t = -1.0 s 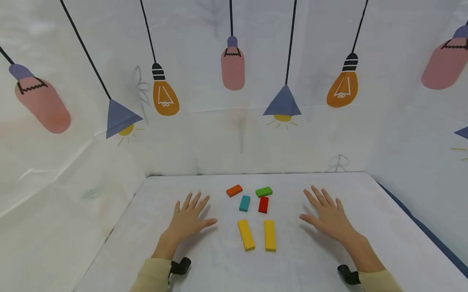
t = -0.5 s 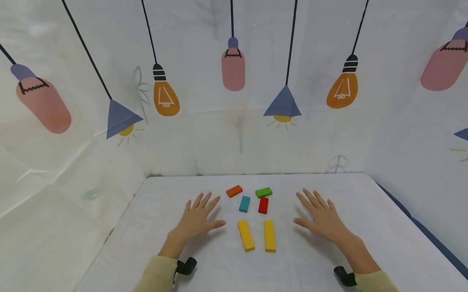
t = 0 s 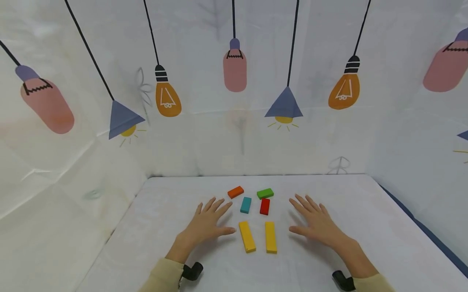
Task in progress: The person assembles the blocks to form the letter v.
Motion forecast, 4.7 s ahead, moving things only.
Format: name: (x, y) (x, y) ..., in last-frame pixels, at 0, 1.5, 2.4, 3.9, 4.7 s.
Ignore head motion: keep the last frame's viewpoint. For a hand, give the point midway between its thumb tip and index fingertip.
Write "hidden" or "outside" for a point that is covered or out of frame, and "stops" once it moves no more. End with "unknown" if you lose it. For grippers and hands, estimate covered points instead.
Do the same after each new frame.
left hand: (233, 219) (250, 235) (252, 241) stops
right hand: (292, 216) (274, 235) (268, 242) stops

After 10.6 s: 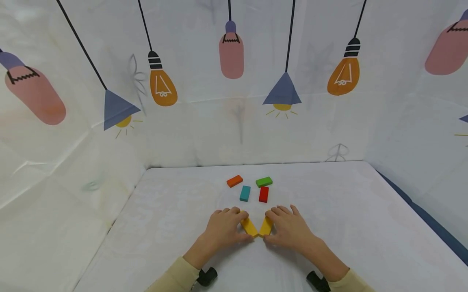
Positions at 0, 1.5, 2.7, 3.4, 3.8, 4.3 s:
left hand: (251, 232) (264, 244) (267, 250) stops
right hand: (266, 231) (274, 217) (275, 209) (270, 198) (267, 198) (265, 199)

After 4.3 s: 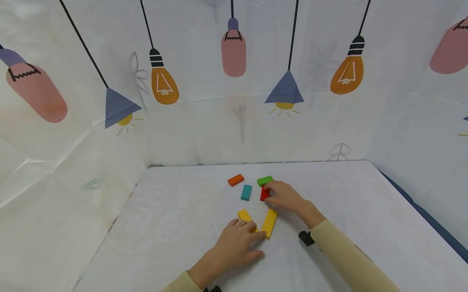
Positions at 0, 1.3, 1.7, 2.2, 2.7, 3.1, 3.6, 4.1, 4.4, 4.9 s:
red block: (265, 194) (267, 193) (270, 193) (274, 195) (276, 198) (276, 200) stops
right hand: (267, 198) (269, 196) (271, 197) (276, 199) (277, 203) (277, 204) stops

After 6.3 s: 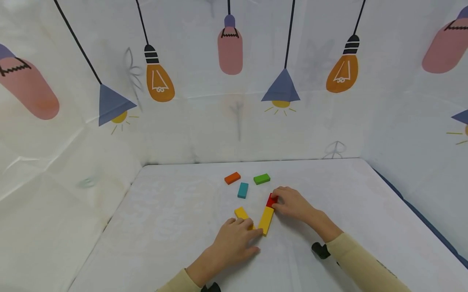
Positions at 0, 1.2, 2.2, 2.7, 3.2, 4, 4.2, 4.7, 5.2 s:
right hand: (273, 205) (269, 187) (261, 181) (260, 181) (260, 181) (261, 181) (261, 181) (263, 183) (266, 183)

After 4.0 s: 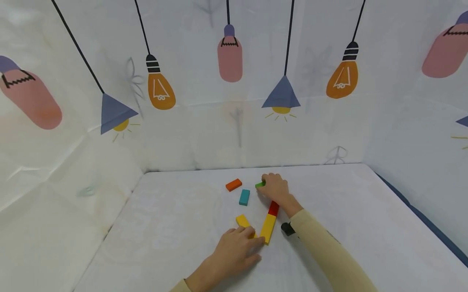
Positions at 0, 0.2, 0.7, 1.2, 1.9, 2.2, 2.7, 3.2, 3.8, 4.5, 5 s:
green block: (261, 185) (261, 185) (263, 186) (266, 187) (267, 187) (269, 187) (271, 187) (276, 189) (279, 191) stops
right hand: (262, 187) (262, 187) (265, 189) (268, 189) (269, 189) (270, 189) (272, 189) (277, 191) (280, 194) stops

